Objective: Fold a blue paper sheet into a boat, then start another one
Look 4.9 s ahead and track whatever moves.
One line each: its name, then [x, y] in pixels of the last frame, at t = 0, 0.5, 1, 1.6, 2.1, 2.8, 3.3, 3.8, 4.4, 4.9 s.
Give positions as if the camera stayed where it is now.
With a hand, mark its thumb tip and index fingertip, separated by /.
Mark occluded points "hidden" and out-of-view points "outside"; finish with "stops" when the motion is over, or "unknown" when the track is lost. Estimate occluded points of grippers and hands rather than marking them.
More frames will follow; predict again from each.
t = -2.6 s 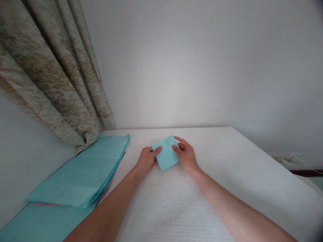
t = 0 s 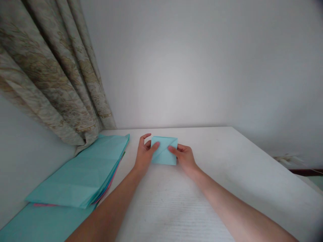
folded light blue paper square: [164, 151] [166, 153] [166, 153] [166, 155] stops
left hand: [159, 143]/[152, 135] [162, 146]/[158, 151] [163, 146]/[160, 148] [162, 146]/[162, 148] [162, 146]/[161, 147] [164, 148]/[161, 151] stops
right hand: [170, 147]/[167, 148] [171, 147]/[169, 149] [170, 147]/[169, 150] [176, 142]/[180, 154] [173, 144]/[174, 154] [177, 142]/[179, 156] [178, 142]/[180, 156] [176, 143]/[178, 157] [175, 144]/[178, 158] [169, 149]/[170, 157]

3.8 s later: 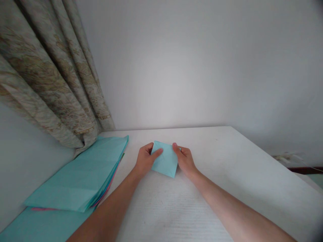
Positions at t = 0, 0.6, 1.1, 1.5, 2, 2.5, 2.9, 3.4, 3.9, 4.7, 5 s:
folded light blue paper square: [165, 159] [164, 158] [164, 157] [163, 156] [167, 149] [167, 145] [166, 145] [166, 142] stops
left hand: [163, 149]/[160, 152] [162, 150]/[160, 152] [162, 149]/[158, 152] [162, 149]/[159, 151] [159, 145]/[151, 151] [158, 144]/[153, 150] [163, 148]/[163, 149] [163, 148]/[160, 154] [162, 147]/[157, 151] [162, 147]/[156, 151] [165, 149]/[165, 149]
right hand: [175, 144]/[177, 157] [174, 145]/[177, 158] [168, 150]/[169, 158] [176, 142]/[177, 157] [178, 141]/[177, 141] [165, 150]/[165, 150] [165, 151]/[164, 153] [164, 153]/[165, 157] [162, 160]/[163, 162] [161, 157]/[162, 160] [161, 156]/[162, 160]

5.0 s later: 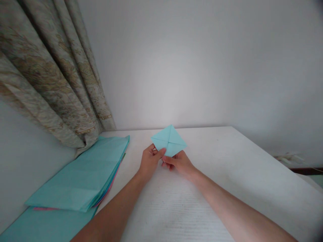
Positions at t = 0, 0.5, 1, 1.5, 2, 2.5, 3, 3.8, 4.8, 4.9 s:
folded light blue paper square: [169, 141] [171, 151] [168, 148] [167, 159] [164, 156] [169, 153] [169, 154] [167, 160] [164, 161] [165, 162]
left hand: [167, 149]/[166, 149] [167, 152]/[158, 141] [162, 147]/[161, 147] [163, 148]/[161, 155] [160, 145]/[160, 150] [167, 151]/[167, 155] [168, 154]/[167, 156] [167, 155]/[165, 157] [160, 144]/[154, 157] [159, 144]/[154, 156]
right hand: [162, 157]/[164, 161] [173, 145]/[171, 146] [176, 143]/[176, 144] [172, 148]/[175, 153] [169, 149]/[172, 140] [168, 151]/[168, 151] [173, 146]/[171, 149] [170, 147]/[171, 152] [173, 145]/[175, 154] [174, 144]/[176, 155]

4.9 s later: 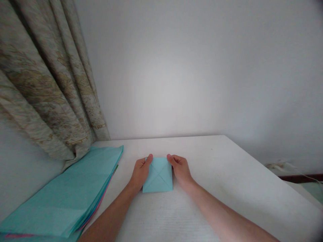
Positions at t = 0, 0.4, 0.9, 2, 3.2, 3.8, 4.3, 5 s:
folded light blue paper square: [158, 174] [161, 172] [160, 169] [162, 172] [164, 161] [159, 161] [153, 154] [156, 159]
left hand: [153, 154]/[147, 168] [158, 160]/[155, 169] [160, 163]/[160, 163] [162, 169]/[162, 164] [158, 162]/[157, 161] [156, 159]/[156, 157] [151, 154]/[149, 152] [158, 159]/[157, 156]
right hand: [167, 154]/[170, 166] [165, 157]/[168, 162] [161, 162]/[161, 163] [170, 153]/[171, 162] [164, 158]/[163, 161] [160, 162]/[160, 165] [165, 157]/[166, 163] [163, 159]/[168, 166]

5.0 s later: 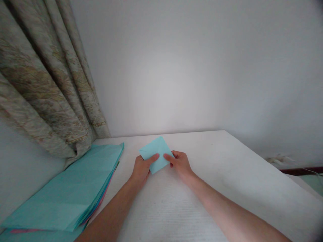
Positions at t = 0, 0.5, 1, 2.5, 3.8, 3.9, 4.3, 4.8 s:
folded light blue paper square: [157, 155] [161, 157] [160, 156] [154, 149] [156, 144] [158, 144] [157, 149] [160, 155]
left hand: [159, 154]/[158, 151] [162, 159]/[160, 160] [160, 157]/[159, 158] [158, 153]/[156, 150] [163, 157]/[161, 160] [162, 157]/[160, 160] [160, 155]/[160, 151] [160, 155]/[159, 151]
right hand: [164, 154]/[169, 161] [163, 156]/[164, 160] [163, 156]/[163, 161] [166, 153]/[168, 160] [160, 159]/[166, 165] [160, 160]/[165, 165] [159, 162]/[164, 166] [162, 157]/[170, 165]

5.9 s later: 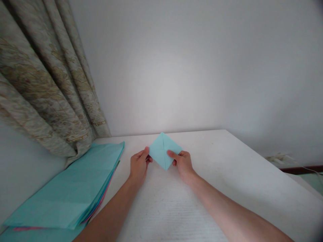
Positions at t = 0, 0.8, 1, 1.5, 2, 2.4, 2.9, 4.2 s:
folded light blue paper square: [165, 150] [162, 150] [161, 149] [158, 146] [155, 145] [156, 144] [157, 146] [159, 152]
left hand: [150, 147]/[151, 155] [161, 156]/[161, 159] [159, 155]/[160, 159] [161, 154]/[161, 158] [158, 152]/[159, 155] [162, 154]/[160, 169] [165, 160]/[161, 165] [162, 156]/[162, 154]
right hand: [168, 151]/[176, 160] [164, 154]/[165, 158] [163, 154]/[166, 162] [161, 157]/[166, 165] [159, 162]/[164, 168] [160, 159]/[162, 165] [168, 151]/[170, 156] [164, 154]/[168, 161]

